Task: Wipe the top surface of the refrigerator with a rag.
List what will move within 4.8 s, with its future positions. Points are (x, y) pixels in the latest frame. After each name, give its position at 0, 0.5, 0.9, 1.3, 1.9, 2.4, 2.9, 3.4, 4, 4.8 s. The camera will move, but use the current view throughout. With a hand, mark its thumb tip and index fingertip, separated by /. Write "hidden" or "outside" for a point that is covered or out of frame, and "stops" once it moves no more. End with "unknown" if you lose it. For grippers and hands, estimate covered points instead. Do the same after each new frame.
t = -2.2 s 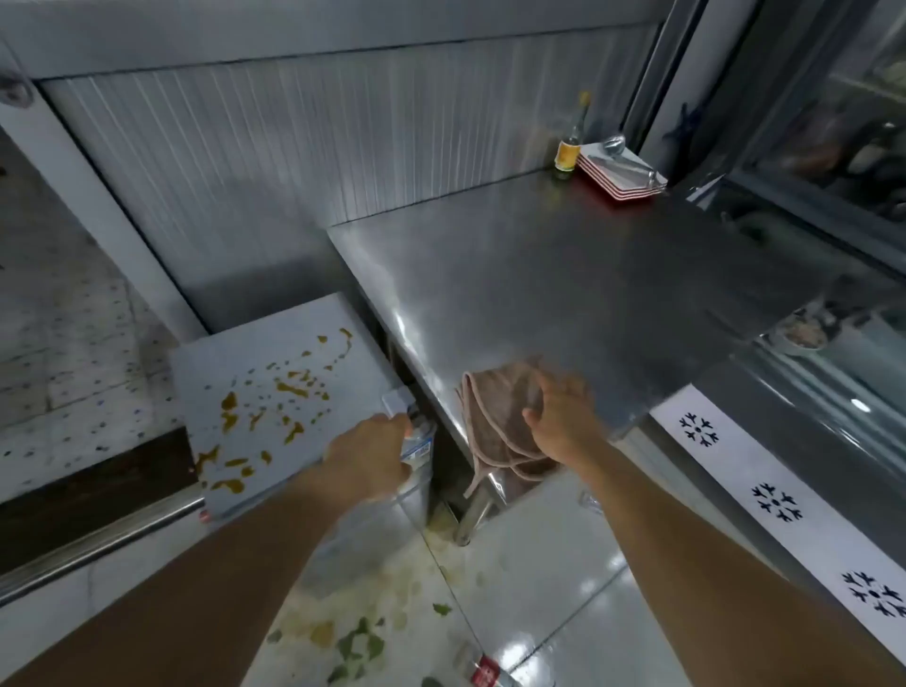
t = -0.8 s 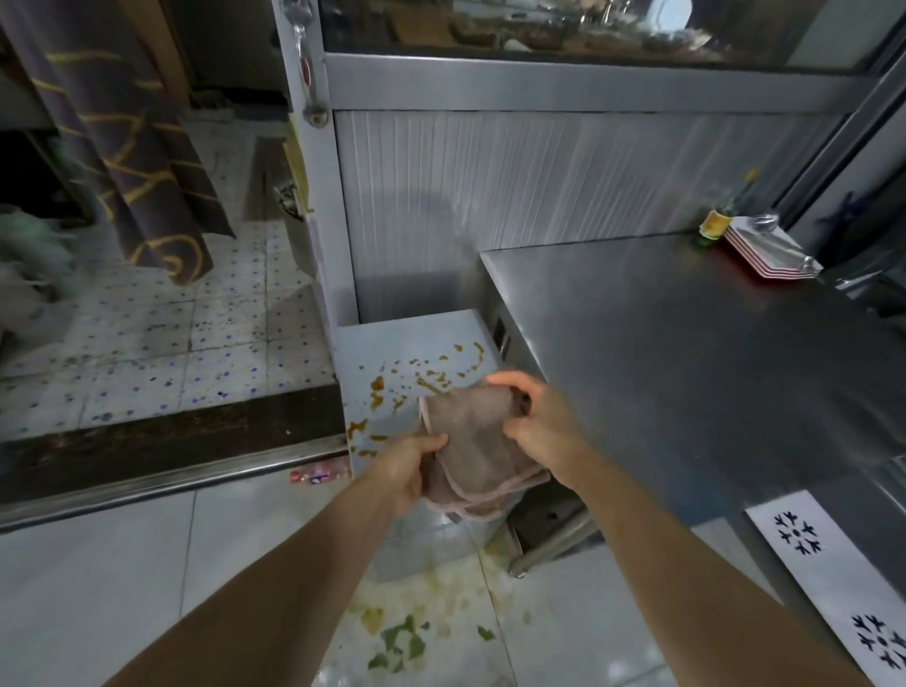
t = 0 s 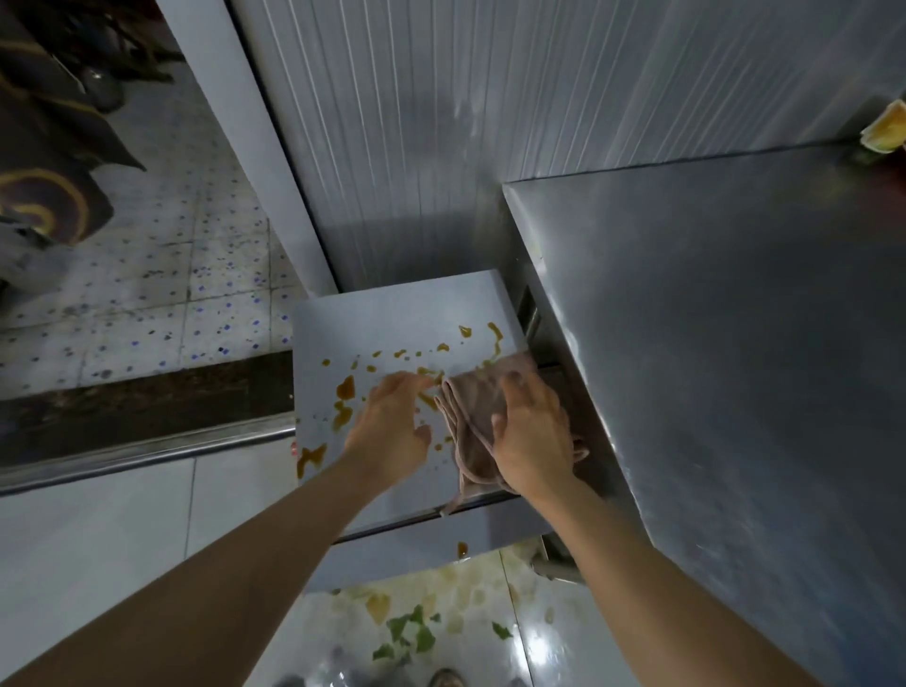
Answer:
pinkish-brown rag: (484, 422) (486, 370) (469, 302) (464, 334) (437, 316) (388, 354) (335, 361) (328, 408) (482, 387) (506, 474)
left hand: (423, 422)/(427, 373) (384, 320)/(397, 298) (373, 319)/(393, 300) (371, 319)/(393, 294) (308, 337)/(329, 312) (304, 349)/(314, 321) (254, 350)/(273, 314) (247, 359)/(269, 323) (315, 379)/(334, 348) (363, 408)/(386, 382)
right hand: (493, 410)/(505, 363) (462, 361)/(485, 325) (455, 282)/(462, 265) (448, 321)/(457, 292) (412, 289)/(421, 267) (361, 340)/(373, 303) (298, 350)/(315, 317) (294, 421)/(289, 370) (466, 358)/(499, 331) (496, 454)/(524, 410)

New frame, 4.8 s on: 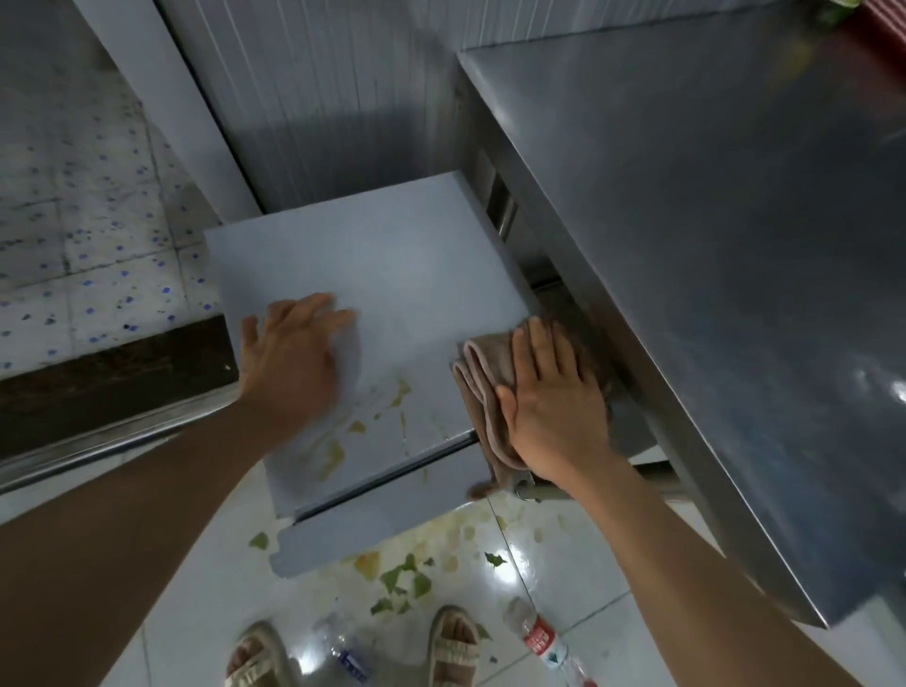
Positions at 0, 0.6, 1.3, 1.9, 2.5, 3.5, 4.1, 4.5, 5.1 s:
pinkish-brown rag: (512, 399) (503, 371) (451, 416) (312, 449) (320, 445) (500, 425) (535, 416) (532, 426) (485, 455)
left hand: (328, 351)/(350, 317) (300, 383)/(318, 349) (228, 411)/(250, 346) (180, 425)/(195, 358) (214, 405)/(228, 345) (343, 437)/(377, 394) (342, 439)/(375, 401) (320, 458)/(340, 424) (248, 505)/(287, 461)
right hand: (499, 379)/(522, 326) (483, 339)/(491, 291) (417, 379)/(443, 325) (255, 485)/(231, 412) (251, 464)/(269, 378) (489, 407)/(512, 349) (536, 400)/(563, 352) (535, 408)/(568, 364) (478, 431)/(519, 382)

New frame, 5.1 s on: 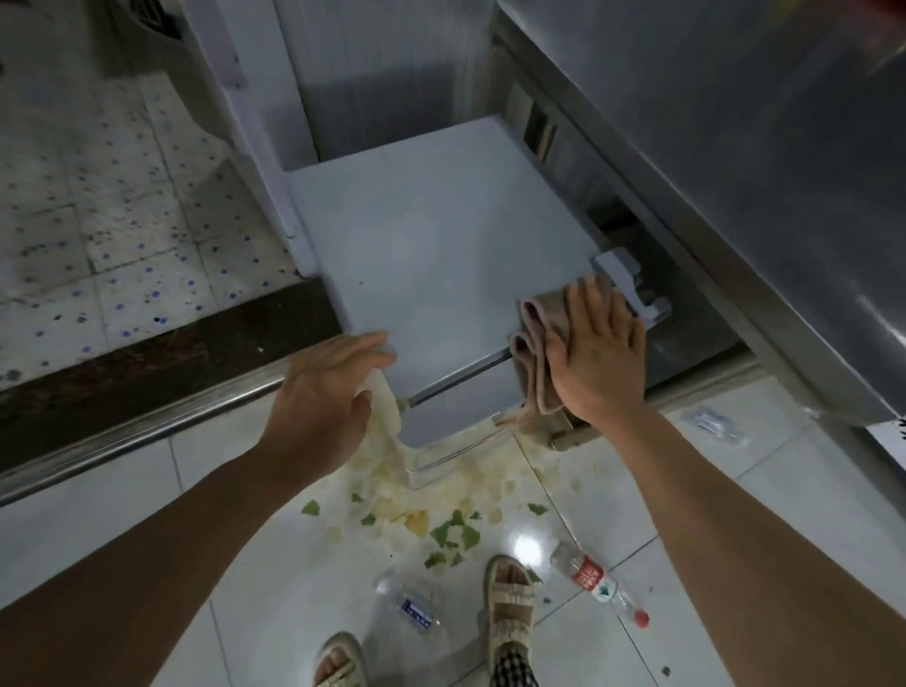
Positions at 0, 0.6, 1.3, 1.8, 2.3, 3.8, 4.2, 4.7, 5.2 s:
pinkish-brown rag: (558, 351) (429, 412) (625, 342) (523, 419) (583, 354) (582, 293) (595, 277) (574, 190) (544, 162)
left hand: (362, 396)/(391, 357) (333, 423)/(364, 365) (456, 401)/(465, 358) (455, 407)/(466, 370) (598, 332)/(584, 329) (473, 303)/(517, 254) (421, 271)/(442, 226) (427, 214)/(434, 178) (378, 196)/(368, 171)
right hand: (553, 326)/(583, 283) (426, 464)/(387, 414) (589, 361)/(628, 297) (537, 401)/(527, 349) (606, 392)/(569, 279) (586, 345)/(594, 297) (552, 351)/(588, 283) (508, 232)/(555, 184) (494, 191)/(526, 158)

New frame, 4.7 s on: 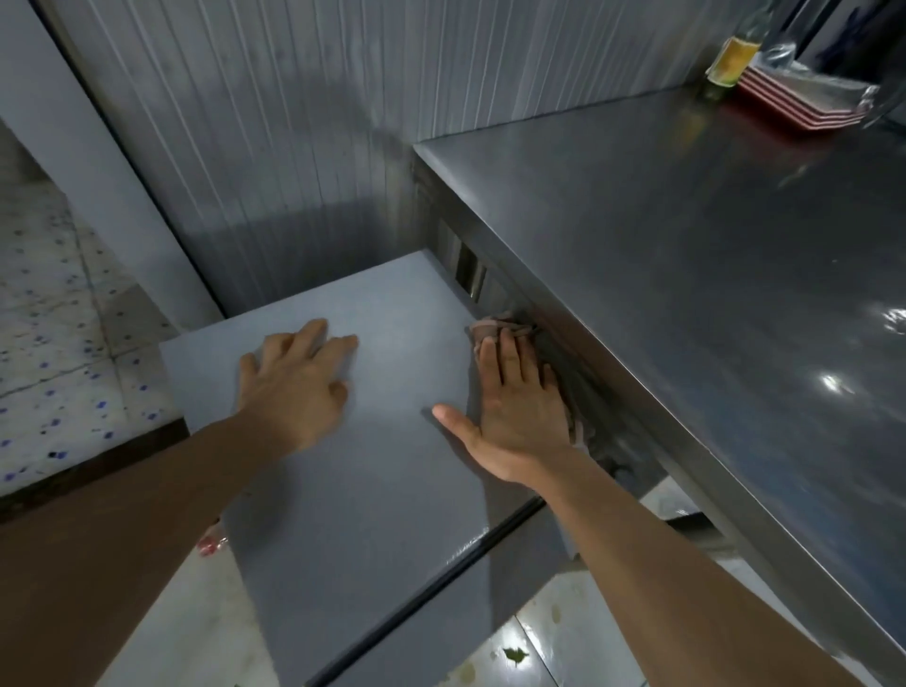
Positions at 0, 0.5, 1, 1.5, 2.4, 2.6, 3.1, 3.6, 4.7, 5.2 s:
pinkish-brown rag: (510, 346) (474, 313) (423, 268) (230, 359) (311, 517) (378, 524) (395, 521) (444, 575) (567, 508) (614, 499)
left hand: (345, 373)/(352, 329) (280, 363)/(274, 325) (284, 366)/(272, 334) (136, 375)/(134, 323) (215, 474)/(234, 415) (236, 509)/(259, 445) (220, 544)/(246, 474) (256, 675)/(290, 595) outside/(367, 663) outside
right hand: (437, 403)/(490, 333) (417, 354)/(455, 302) (361, 287)/(369, 245) (167, 425)/(149, 369) (221, 647)/(207, 554) (341, 635)/(329, 549) (305, 617)/(340, 499) (454, 684)/(409, 596) (557, 565)/(562, 515) (590, 525)/(620, 500)

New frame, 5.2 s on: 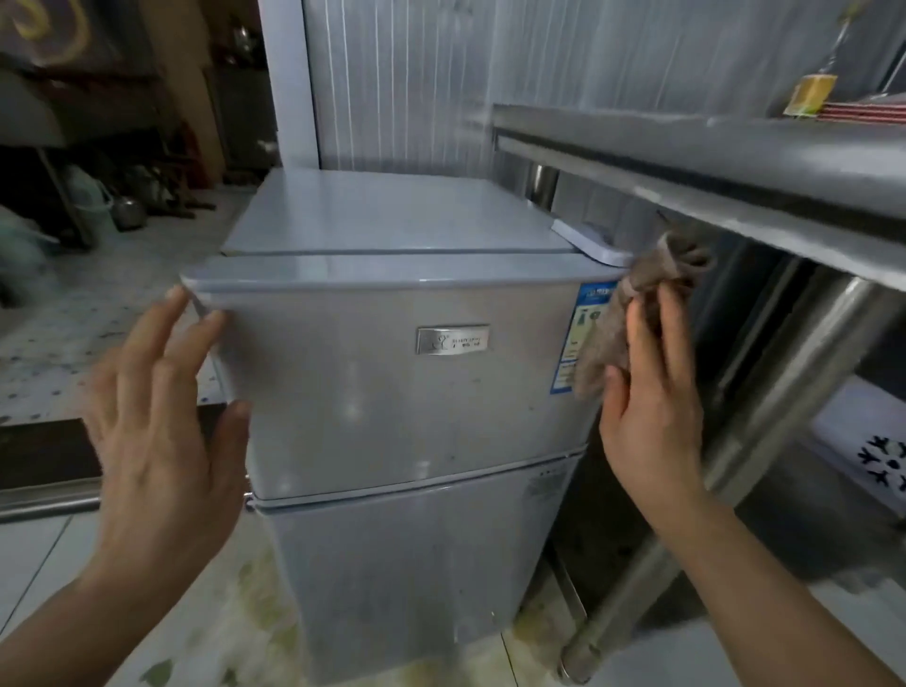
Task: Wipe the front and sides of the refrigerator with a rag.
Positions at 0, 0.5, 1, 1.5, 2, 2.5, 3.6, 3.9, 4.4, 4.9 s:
pinkish-brown rag: (637, 306) (582, 320) (460, 325) (251, 306) (318, 387) (371, 398) (527, 437) (409, 455) (491, 439) (289, 464)
left hand: (243, 389)/(219, 309) (236, 412)/(200, 341) (236, 426)/(211, 349) (175, 473)/(99, 398) (209, 502)/(163, 419) (278, 441)/(252, 416) (262, 493)/(265, 453) (265, 482)/(265, 469) (265, 484)/(270, 468) (180, 548)/(185, 505)
right hand: (612, 369)/(641, 294) (558, 364)/(566, 304) (449, 371)/(416, 326) (236, 358)/(201, 334) (336, 423)/(276, 399) (365, 449)/(333, 392) (484, 463)/(525, 427) (381, 492)/(391, 450) (449, 470)/(495, 425) (270, 517)/(246, 481)

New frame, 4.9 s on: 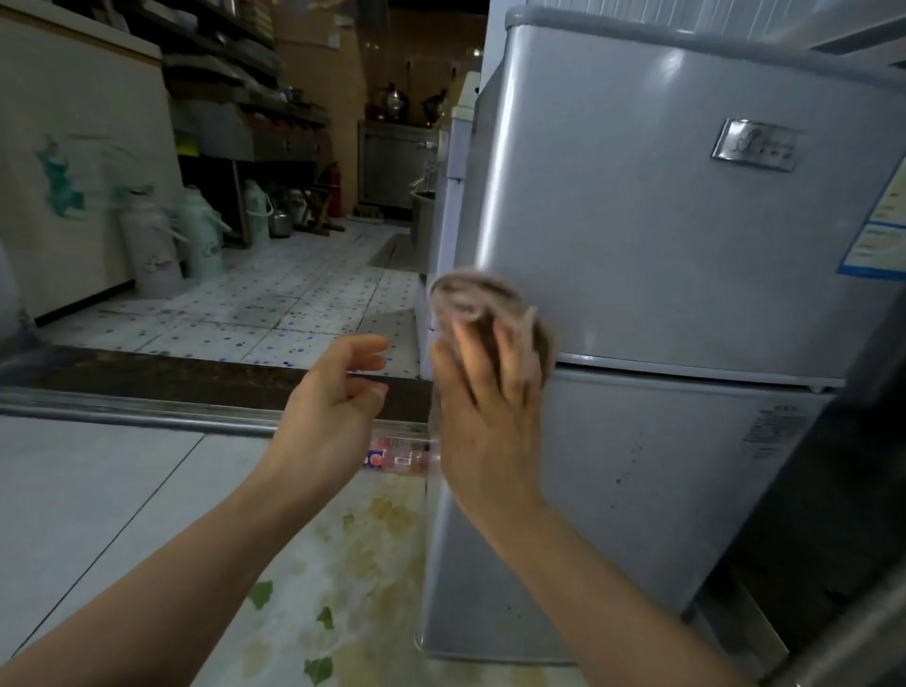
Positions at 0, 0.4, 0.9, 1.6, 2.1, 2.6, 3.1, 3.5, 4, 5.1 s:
pinkish-brown rag: (490, 326) (564, 372) (645, 375) (777, 450) (786, 422) (622, 477) (507, 507) (494, 349) (449, 543) (670, 471)
left hand: (372, 385)/(391, 336) (413, 396)/(431, 346) (485, 382)/(463, 370) (452, 439)/(452, 430) (450, 446)/(451, 440) (455, 445)/(455, 441) (455, 447)/(455, 450) (398, 460)/(406, 458) (368, 496)/(377, 487) (460, 520)/(445, 510)
right hand: (456, 385)/(445, 333) (548, 424)/(535, 371) (598, 418)/(614, 364) (735, 466)/(814, 434) (732, 443)/(802, 412) (608, 517)/(588, 471) (524, 548)/(470, 519) (492, 417)/(447, 372) (468, 593)/(430, 568) (688, 514)/(643, 478)

